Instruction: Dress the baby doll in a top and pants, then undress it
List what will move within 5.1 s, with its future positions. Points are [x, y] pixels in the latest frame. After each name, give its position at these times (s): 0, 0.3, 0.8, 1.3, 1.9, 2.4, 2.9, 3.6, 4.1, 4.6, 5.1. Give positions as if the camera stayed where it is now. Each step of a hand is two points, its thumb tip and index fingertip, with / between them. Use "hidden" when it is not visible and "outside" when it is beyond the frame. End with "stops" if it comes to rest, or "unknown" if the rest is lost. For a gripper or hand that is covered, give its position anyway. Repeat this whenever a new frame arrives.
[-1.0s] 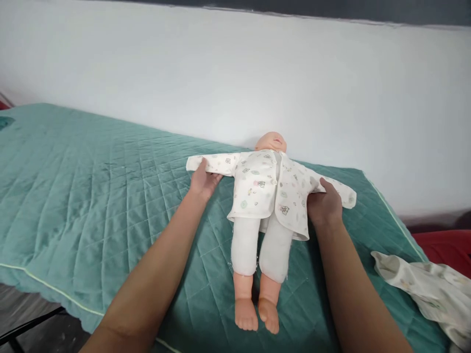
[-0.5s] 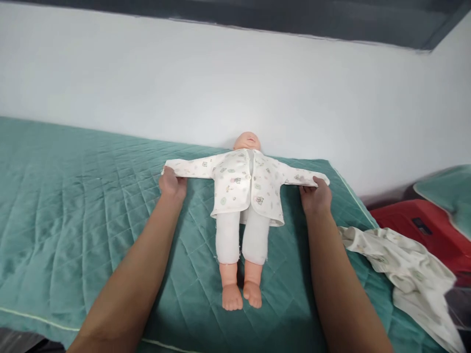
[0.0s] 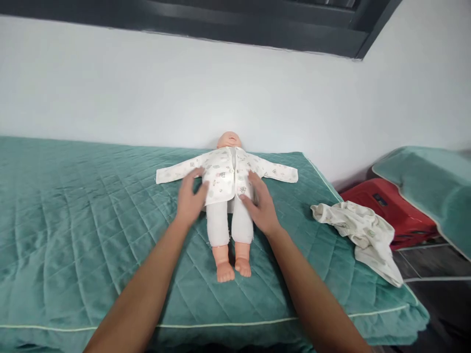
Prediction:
white patterned baby top: [230, 173] [229, 174] [255, 176] [258, 171] stops
white patterned baby pants: [364, 230] [364, 230] [364, 230] [364, 230] [332, 273] [249, 273] [146, 216] hidden [231, 234] [234, 235] [214, 239]
left hand: [205, 181]/[200, 170] [221, 203]/[221, 186] unknown
right hand: [243, 195]/[247, 175] [245, 202]/[245, 195] [272, 191]/[270, 194] [305, 216]/[305, 211] [339, 245]/[347, 245] [286, 252]/[276, 180] unknown

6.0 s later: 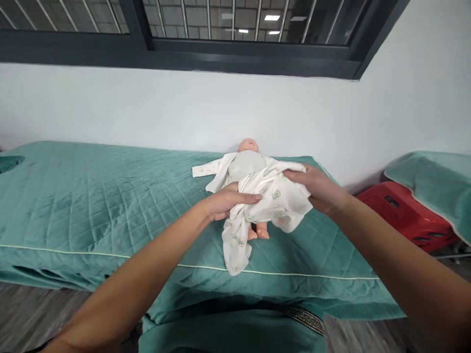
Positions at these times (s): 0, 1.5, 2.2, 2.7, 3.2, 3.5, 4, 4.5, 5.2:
baby doll: [247, 165] [253, 176] [253, 172] [246, 168] [246, 168] [246, 168] [246, 168] [250, 175] [249, 177]
white patterned baby pants: [263, 201] [256, 210] [248, 200] [243, 197] [242, 202] [245, 199] [243, 201] [259, 213] [262, 224]
left hand: [264, 201]/[267, 194] [265, 197]/[267, 191] [248, 180]/[245, 177] [240, 174]/[241, 175] [239, 176]/[239, 175] [246, 181]/[244, 176] [243, 179]/[244, 180] [247, 198]/[254, 205] [249, 237]/[248, 241]
right hand: [281, 174]/[273, 172] [277, 202]/[273, 197] [269, 188]/[270, 177] [243, 178]/[241, 179] [243, 193]/[238, 186] [246, 182]/[241, 180] [243, 190]/[237, 185] [249, 199]/[250, 196] [252, 203]/[252, 205]

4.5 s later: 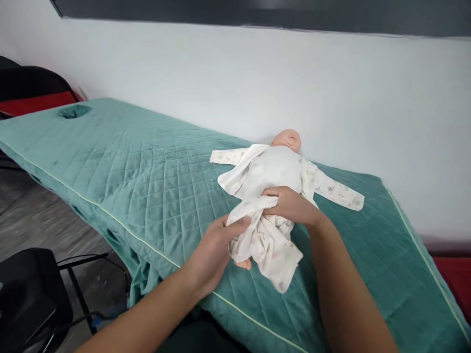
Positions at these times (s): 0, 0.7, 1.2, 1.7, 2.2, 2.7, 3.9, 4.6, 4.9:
baby doll: [271, 181] [268, 183] [271, 184] [275, 181] [277, 181] [278, 181] [280, 174] stops
white patterned baby pants: [265, 238] [265, 254] [262, 248] [261, 240] [247, 232] [245, 223] [249, 211] [247, 218] [251, 217]
left hand: [252, 215]/[261, 227] [238, 267]/[238, 266] [234, 251]/[228, 254] [235, 221]/[231, 226] [230, 199]/[231, 198] [233, 196]/[237, 191] [235, 178]/[238, 184] [235, 192]/[229, 201] [239, 206]/[230, 217]
right hand: [260, 211]/[263, 208] [262, 218]/[262, 220] [262, 220]/[264, 223] [255, 217]/[258, 217] [254, 221]/[250, 212] [257, 220]/[252, 208] [266, 198]/[266, 196] [255, 208]/[252, 202] [261, 198]/[261, 199]

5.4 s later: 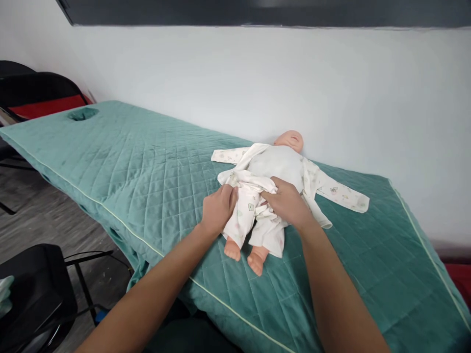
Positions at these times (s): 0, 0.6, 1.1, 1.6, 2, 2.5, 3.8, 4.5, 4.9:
white patterned baby top: [311, 181] [311, 181] [309, 172] [318, 187] [315, 182] [313, 177] [323, 185] stops
white patterned baby pants: [252, 211] [252, 211] [255, 209] [255, 209] [255, 209] [255, 209] [257, 212] [254, 221] [254, 220]
left hand: [236, 188]/[232, 196] [226, 167]/[227, 169] [242, 169]/[238, 172] [223, 156]/[218, 157] [220, 165]/[221, 162] [247, 175]/[251, 162] [245, 188]/[234, 191] [247, 196]/[248, 194] [247, 190]/[244, 191]
right hand: [264, 191]/[266, 194] [260, 186]/[261, 191] [306, 178]/[313, 175] [340, 185]/[342, 184] [318, 183]/[321, 174] [308, 194]/[314, 172] [293, 209]/[291, 212] [268, 201]/[274, 207] [264, 207]/[269, 205]

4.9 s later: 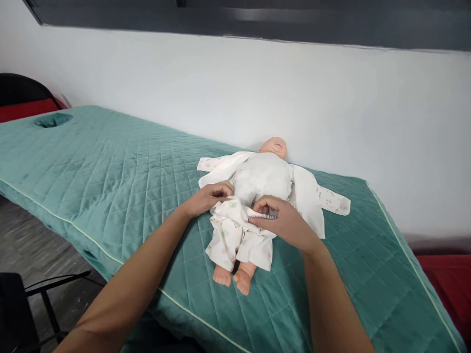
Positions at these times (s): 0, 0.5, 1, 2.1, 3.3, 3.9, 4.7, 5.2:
baby doll: [258, 189] [258, 189] [258, 189] [258, 189] [258, 189] [260, 170] [264, 176] [264, 176]
white patterned baby pants: [241, 230] [247, 222] [248, 227] [249, 216] [251, 217] [257, 220] [254, 220] [251, 221]
left hand: [233, 200]/[230, 201] [225, 179]/[219, 177] [261, 201]/[248, 203] [238, 184]/[236, 182] [237, 186]/[238, 180] [242, 183]/[244, 178] [247, 173]/[250, 169] [257, 175]/[248, 176]
right hand: [250, 217]/[255, 215] [275, 197]/[273, 188] [266, 197]/[268, 192] [285, 191]/[290, 186] [279, 200]/[283, 196] [282, 193]/[286, 190] [284, 185]/[287, 184] [275, 186]/[284, 193]

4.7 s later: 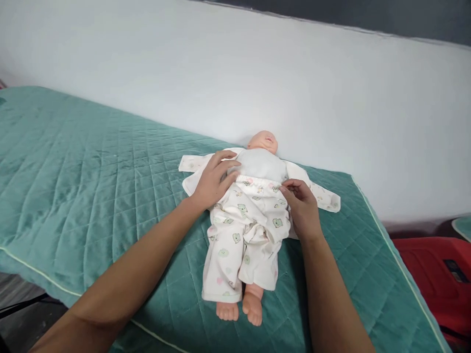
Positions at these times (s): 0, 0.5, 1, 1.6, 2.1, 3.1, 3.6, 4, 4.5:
baby doll: [258, 178] [258, 178] [258, 169] stops
white patterned baby pants: [247, 227] [245, 229] [248, 220] [246, 217] [246, 221] stops
left hand: [238, 174]/[241, 170] [250, 176]/[240, 178] [248, 160]/[238, 162] [232, 166]/[224, 171] [227, 170]/[223, 171] [225, 183]/[234, 183] [227, 183]/[235, 182] [229, 183]/[232, 180] [231, 179]/[238, 179]
right hand: [280, 187]/[283, 186] [270, 188]/[278, 195] [278, 170]/[281, 181] [284, 188]/[285, 188] [282, 196]/[282, 190] [274, 194]/[268, 187] stops

